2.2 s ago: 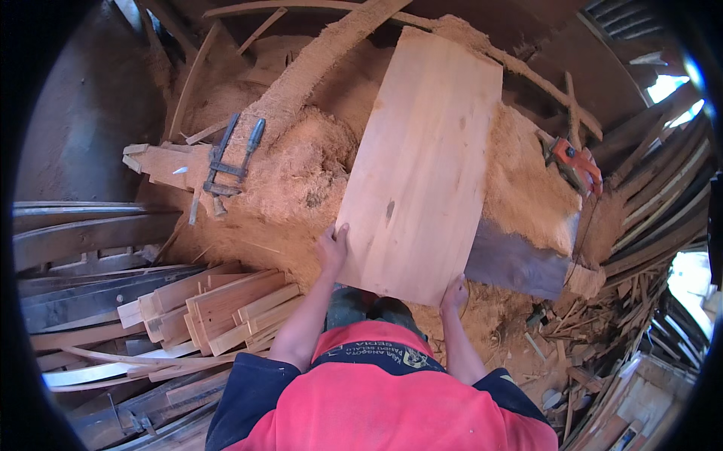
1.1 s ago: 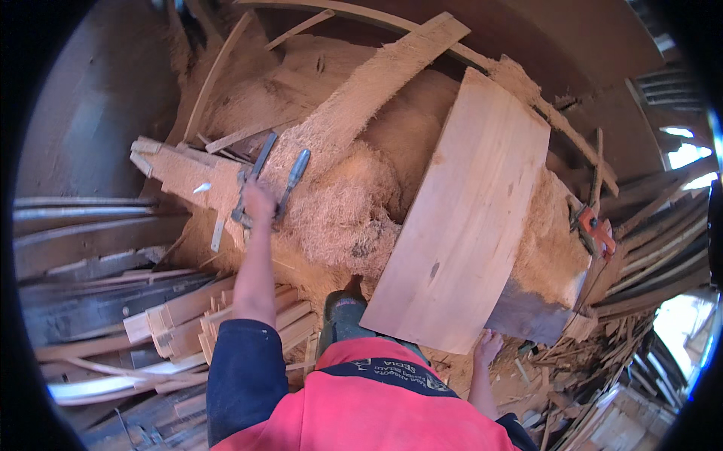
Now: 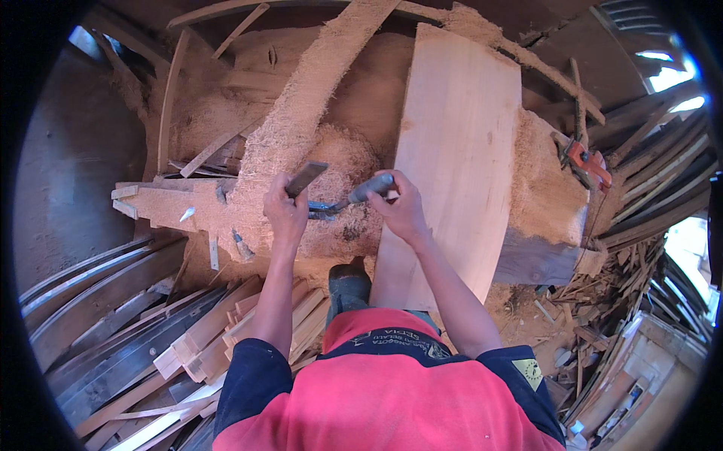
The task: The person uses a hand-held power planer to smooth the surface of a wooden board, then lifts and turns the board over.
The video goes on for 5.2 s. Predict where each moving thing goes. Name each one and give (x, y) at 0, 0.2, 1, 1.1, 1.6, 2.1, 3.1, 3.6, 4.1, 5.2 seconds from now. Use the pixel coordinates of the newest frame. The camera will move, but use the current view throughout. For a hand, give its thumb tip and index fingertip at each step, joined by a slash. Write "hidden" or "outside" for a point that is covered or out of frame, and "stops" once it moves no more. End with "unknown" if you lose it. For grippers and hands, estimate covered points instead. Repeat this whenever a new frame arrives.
metal F-clamp: (322, 206) (339, 203) (375, 183) (374, 179) (366, 169) (371, 171) (420, 182) (421, 182) (417, 182) (409, 171)
left hand: (299, 188)/(293, 188) (320, 186)/(315, 183) (356, 161)/(348, 171) (354, 160)/(346, 171) (351, 147)/(342, 159) (353, 150)/(346, 163) (409, 168)/(395, 170) (405, 164)/(391, 173) (403, 167)/(386, 169) (428, 150)/(420, 156)
right hand: (371, 194)/(383, 182) (403, 192)/(409, 170) (408, 186)/(421, 174) (408, 189)/(416, 175) (397, 179)/(399, 162) (402, 179)/(403, 165) (445, 193)/(457, 183) (445, 196)/(455, 176) (440, 197)/(450, 184) (484, 324)/(487, 316)

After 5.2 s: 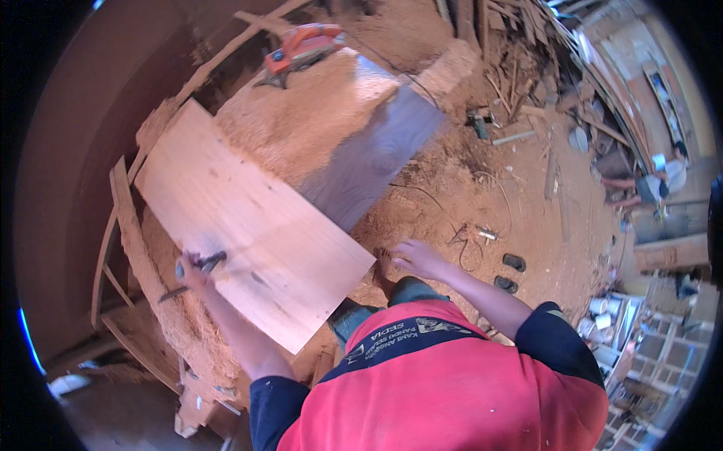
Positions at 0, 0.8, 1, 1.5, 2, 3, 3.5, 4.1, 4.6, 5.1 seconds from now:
orange power planer: (305, 48) (305, 48) (305, 48) (305, 48) (304, 50) (406, 289) (384, 265) (372, 267) (338, 309) (303, 353)
left hand: (182, 252)/(186, 259) (186, 253)/(192, 260) (184, 265)/(193, 274) (184, 261)/(194, 271) (229, 263)/(217, 283) (421, 284)/(403, 275) (385, 287)/(366, 305) (369, 287)/(356, 310) (333, 328)/(328, 342) (298, 373)/(298, 375)
right hand: (396, 262)/(396, 251) (446, 215)/(447, 210) (438, 187)/(437, 185) (390, 102)/(385, 99) (317, 48)/(303, 42) (412, 281)/(400, 276) (412, 256)/(390, 254) (398, 263)/(381, 259) (357, 309)/(335, 307) (314, 363)/(289, 363)

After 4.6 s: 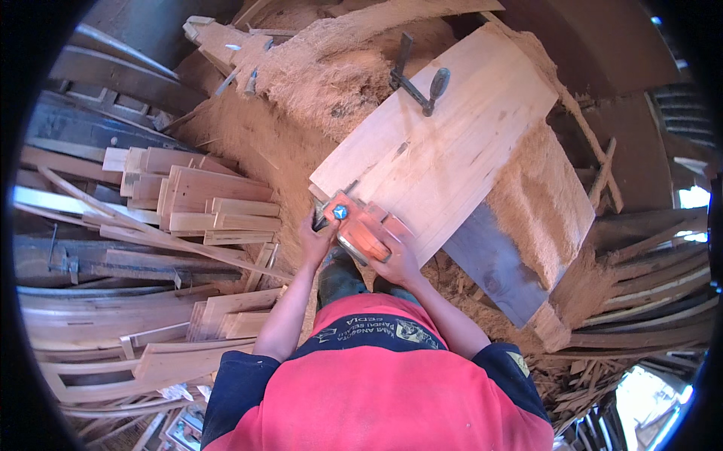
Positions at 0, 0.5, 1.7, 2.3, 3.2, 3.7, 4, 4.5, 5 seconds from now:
orange power planer: (364, 231) (307, 184) (341, 215) (364, 234) (326, 200) (351, 221) (420, 284) (348, 221) (312, 190)
left hand: (338, 222)/(315, 211) (279, 174)/(271, 172) (312, 203)/(294, 192) (330, 220)/(316, 210) (298, 188)/(281, 180) (315, 208)/(302, 200) (387, 272)/(364, 256) (316, 208)/(298, 197) (279, 179)/(267, 176)
right hand: (374, 257)/(375, 232) (308, 205)/(306, 172) (344, 238)/(347, 203) (371, 258)/(374, 224) (329, 221)/(330, 184) (359, 250)/(363, 215) (428, 313)/(432, 291) (352, 245)/(356, 210) (315, 214)/(317, 176)

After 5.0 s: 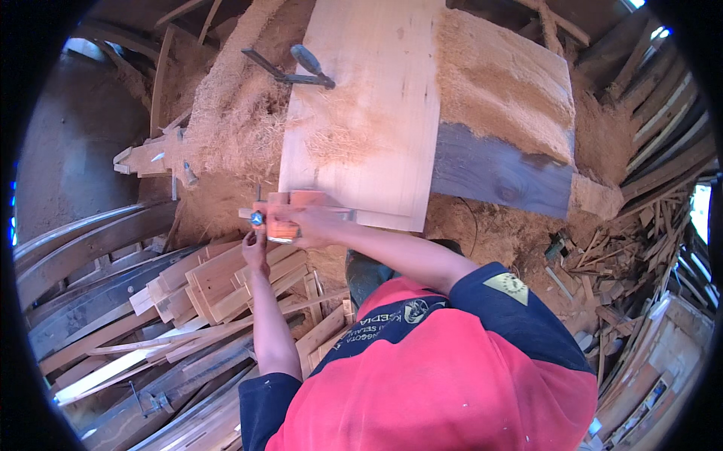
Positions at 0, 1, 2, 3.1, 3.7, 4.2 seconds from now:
orange power planer: (289, 219) (318, 223) (422, 235) (406, 232) (327, 223) (290, 217)
left hand: (262, 227)/(255, 229) (291, 229)/(276, 230) (391, 242)/(365, 243) (376, 240)/(355, 240) (299, 229)/(287, 232) (267, 225)/(261, 227)
right hand: (292, 242)/(274, 211) (327, 242)/(306, 213) (442, 259)/(438, 241) (422, 261)/(410, 229) (338, 247)/(325, 222) (300, 241)/(281, 212)

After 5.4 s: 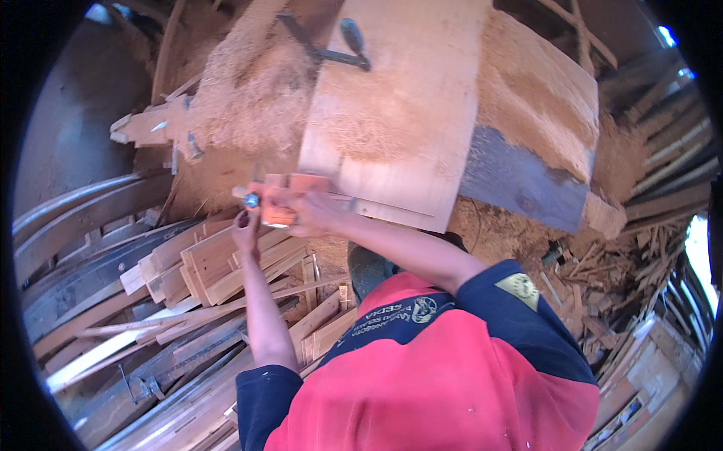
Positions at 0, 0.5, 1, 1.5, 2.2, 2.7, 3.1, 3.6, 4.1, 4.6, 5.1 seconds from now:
orange power planer: (284, 204) (427, 234) (382, 225) (279, 201) (435, 235) (330, 211) (306, 211) (441, 233) (323, 203) (395, 225) (403, 221)
left hand: (258, 209)/(251, 208) (389, 237)/(364, 235) (348, 227)/(326, 226) (252, 209)/(247, 208) (401, 239)/(372, 234) (301, 215)/(283, 214) (280, 209)/(266, 208) (412, 236)/(374, 231) (299, 207)/(279, 208) (368, 223)/(339, 221) (375, 224)/(343, 221)
right hand: (296, 229)/(278, 196) (446, 264)/(437, 238) (402, 254)/(397, 233) (291, 228)/(273, 195) (455, 265)/(454, 246) (342, 239)/(332, 211) (321, 235)/(302, 203) (463, 257)/(455, 238) (342, 227)/(335, 210) (418, 252)/(411, 230) (432, 243)/(427, 227)

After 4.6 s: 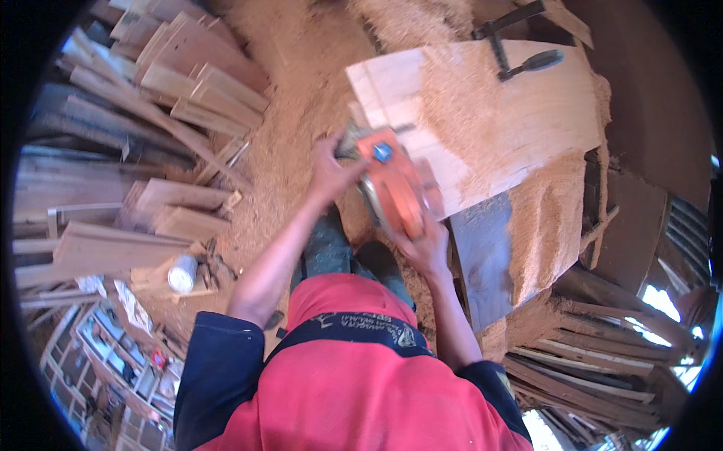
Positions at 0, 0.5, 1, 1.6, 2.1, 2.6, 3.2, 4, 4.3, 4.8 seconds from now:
orange power planer: (395, 186) (405, 190) (374, 96) (410, 200) (364, 71) (419, 225) (370, 96) (416, 224) (370, 93) (409, 203)
left hand: (371, 160)/(344, 132) (378, 167)/(350, 135) (344, 74)/(331, 62) (383, 178)/(354, 145) (330, 48)/(315, 36) (390, 200)/(363, 165) (341, 71)/(321, 58) (389, 201)/(361, 169) (340, 70)/(327, 59) (378, 177)/(352, 147)
right hand: (396, 226)/(411, 203) (408, 231)/(417, 215) (379, 129)/(388, 112) (414, 242)/(421, 233) (364, 92)/(374, 74) (418, 262)/(425, 249) (369, 120)/(377, 107) (417, 264)/(424, 250) (370, 123)/(379, 111) (409, 243)/(419, 231)

